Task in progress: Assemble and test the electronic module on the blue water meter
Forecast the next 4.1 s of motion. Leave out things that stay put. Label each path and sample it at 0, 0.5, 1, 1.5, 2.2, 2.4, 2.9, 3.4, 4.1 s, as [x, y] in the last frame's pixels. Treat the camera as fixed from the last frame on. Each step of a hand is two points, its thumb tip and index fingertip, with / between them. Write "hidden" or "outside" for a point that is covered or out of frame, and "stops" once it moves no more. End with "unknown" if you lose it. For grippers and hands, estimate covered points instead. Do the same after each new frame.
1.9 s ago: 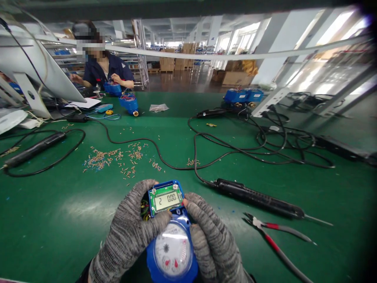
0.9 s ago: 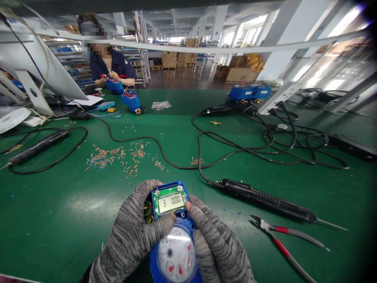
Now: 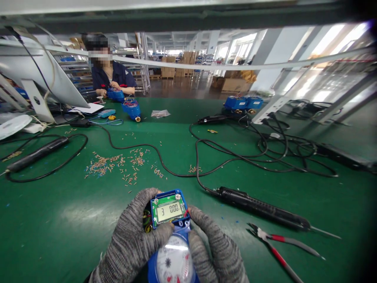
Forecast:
blue water meter with LCD module: [173, 240] [172, 242] [170, 244] [172, 246] [171, 251] [170, 250] [170, 250] [170, 251] [172, 248]
left hand: [169, 220]/[158, 194] [169, 221]/[157, 194] [146, 241]/[144, 214] [155, 225]/[159, 214] [155, 233]/[161, 218] [155, 232]/[161, 217] [157, 233]/[162, 217] [155, 232]/[161, 217] [159, 231]/[166, 215]
right hand: [195, 238]/[194, 211] [177, 210]/[175, 184] [168, 215]/[171, 191] [166, 214]/[171, 190] [185, 214]/[182, 190] [190, 233]/[179, 221] [184, 236]/[174, 222] [185, 235]/[175, 221] [186, 230]/[175, 221]

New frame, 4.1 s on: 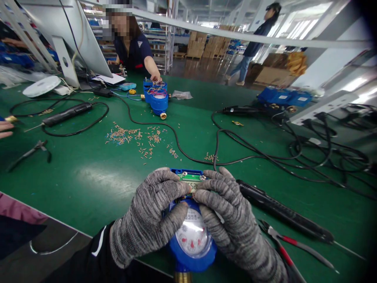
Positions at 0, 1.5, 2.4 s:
blue water meter with LCD module: [191, 219] [193, 235] [196, 210]
black corded electric screwdriver: [285, 211] [288, 204] [270, 122]
left hand: [180, 202]/[189, 189] [176, 215]/[192, 203] [182, 210]/[196, 205]
right hand: [204, 208]/[196, 197] [296, 218]/[282, 186] [254, 109]/[259, 111]

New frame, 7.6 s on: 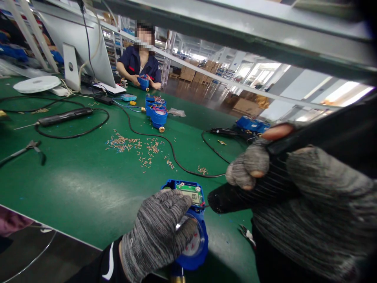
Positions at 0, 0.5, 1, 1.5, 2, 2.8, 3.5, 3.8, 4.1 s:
blue water meter with LCD module: [189, 223] [189, 224] [186, 217] [186, 217] [186, 217] [186, 217] [186, 213] [191, 214] [191, 214]
black corded electric screwdriver: [297, 167] [294, 163] [323, 159] [251, 146] [280, 150] [267, 149] [256, 128] [245, 131] [242, 133]
small screw: hidden hidden hidden hidden [173, 160] [178, 169] [175, 169] [173, 174] hidden
left hand: [192, 216]/[194, 201] [191, 218]/[195, 200] [168, 190]/[170, 171] [159, 152]/[162, 156] [175, 163]/[173, 157] [177, 172]/[178, 168] [172, 206]/[187, 188] [178, 204]/[190, 191] [177, 204]/[187, 192]
right hand: [278, 140]/[272, 136] [263, 160]/[247, 142] [339, 136]/[323, 137] [244, 137]/[243, 138] [285, 135]/[276, 139] [279, 134]/[263, 135] [280, 87]/[264, 99] [247, 98]/[240, 102] [249, 109]/[235, 105]

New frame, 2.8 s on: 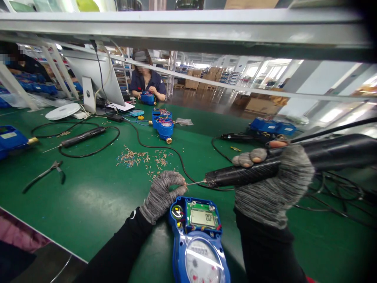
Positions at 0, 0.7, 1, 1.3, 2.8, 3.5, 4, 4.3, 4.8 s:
blue water meter with LCD module: [200, 242] [200, 238] [205, 239] [205, 239] [199, 247] [196, 244] [199, 249] [202, 250] [204, 250]
black corded electric screwdriver: [286, 164] [264, 145] [253, 147] [251, 149] hidden [336, 250] stops
small screw: [186, 185] [178, 191] [178, 195] hidden hidden hidden hidden hidden hidden
left hand: [185, 188]/[186, 184] [180, 232]/[196, 208] [186, 229]/[201, 212] [186, 229]/[198, 213] [185, 232]/[202, 205] outside/[210, 256] [225, 255]/[233, 236] [226, 255]/[235, 237] [223, 251]/[241, 235]
right hand: [297, 146]/[277, 146] [280, 103]/[267, 113] [248, 112]/[240, 117] [253, 122]/[235, 120] unknown

